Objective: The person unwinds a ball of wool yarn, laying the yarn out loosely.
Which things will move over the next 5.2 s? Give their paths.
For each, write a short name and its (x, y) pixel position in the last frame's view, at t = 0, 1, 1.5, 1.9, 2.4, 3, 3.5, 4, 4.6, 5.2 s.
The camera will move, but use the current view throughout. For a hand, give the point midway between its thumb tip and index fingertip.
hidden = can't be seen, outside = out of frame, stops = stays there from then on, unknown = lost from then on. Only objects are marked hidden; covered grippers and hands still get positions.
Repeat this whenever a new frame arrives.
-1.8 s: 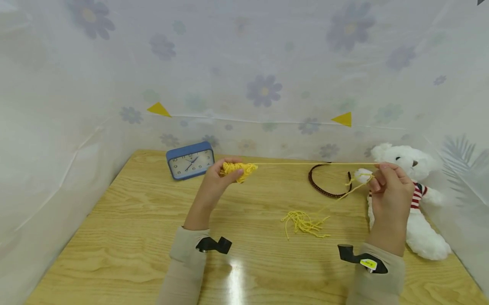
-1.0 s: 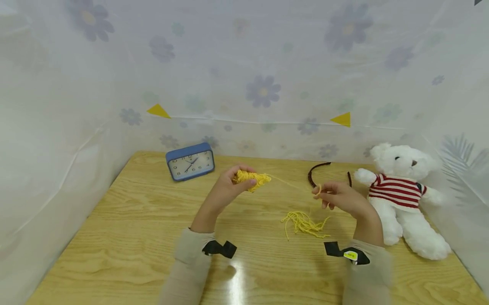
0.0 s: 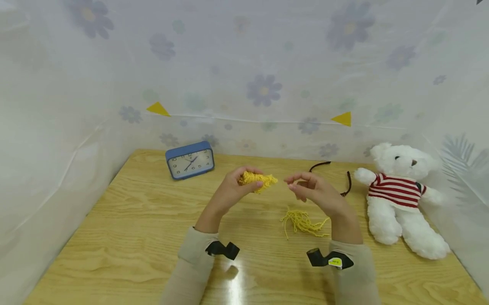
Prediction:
yellow yarn ball: (258, 180) (250, 178) (230, 160) (235, 164) (244, 183) (257, 188) (250, 181) (248, 183) (238, 164) (229, 161)
left hand: (266, 179) (255, 175) (234, 157) (241, 163) (252, 180) (265, 186) (259, 178) (256, 178) (242, 163) (233, 158)
right hand: (289, 186) (342, 164) (356, 165) (371, 164) (365, 167) (297, 183) (278, 195) (336, 165) (355, 163) (362, 170)

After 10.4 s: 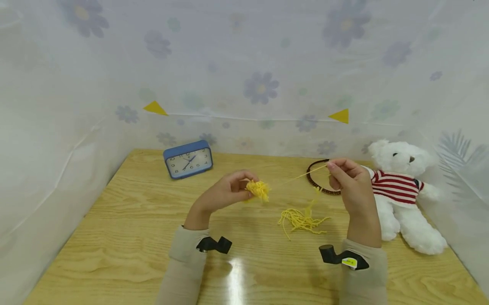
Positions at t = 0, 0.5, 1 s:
yellow yarn ball: (258, 189) (241, 175) (236, 172)
left hand: (258, 185) (249, 174) (241, 170)
right hand: (331, 167) (347, 163) (369, 160)

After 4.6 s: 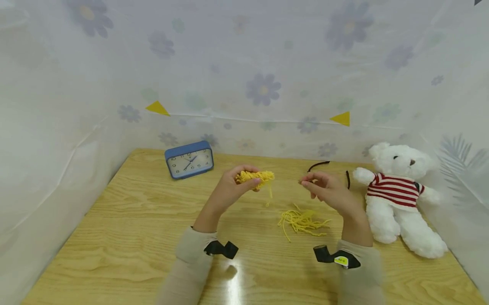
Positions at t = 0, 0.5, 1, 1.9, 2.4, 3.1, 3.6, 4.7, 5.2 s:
yellow yarn ball: (255, 177) (263, 181) (255, 182) (234, 167) (232, 167) (262, 181) (268, 185) (249, 174) (237, 168)
left hand: (262, 176) (270, 180) (263, 179) (242, 164) (240, 165) (271, 182) (275, 186) (253, 170) (241, 164)
right hand: (303, 183) (276, 190) (316, 172) (383, 161) (357, 167) (294, 185) (282, 182) (386, 161) (409, 166)

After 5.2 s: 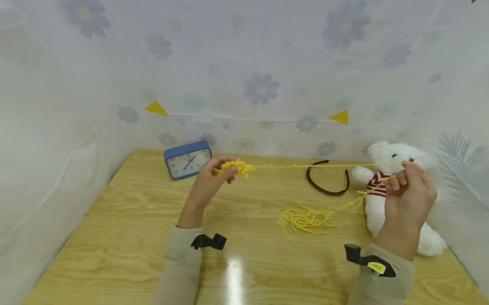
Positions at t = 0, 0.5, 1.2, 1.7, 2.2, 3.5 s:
yellow yarn ball: (236, 168) (241, 171) (260, 181) (264, 184) (250, 175) (233, 168)
left hand: (239, 164) (244, 167) (264, 178) (268, 180) (254, 172) (237, 164)
right hand: (407, 164) (362, 165) (302, 191) (278, 186) (336, 167) (360, 176)

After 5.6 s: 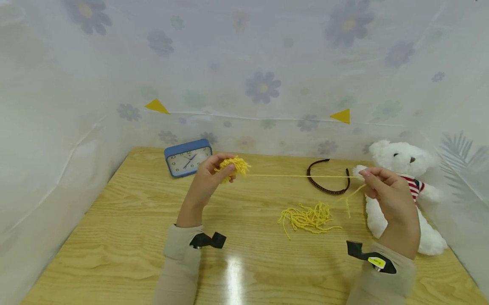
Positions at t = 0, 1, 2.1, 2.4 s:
yellow yarn ball: (235, 166) (260, 179) (248, 170) (232, 163)
left hand: (237, 162) (264, 177) (248, 166) (231, 159)
right hand: (365, 175) (325, 202) (311, 182) (354, 167)

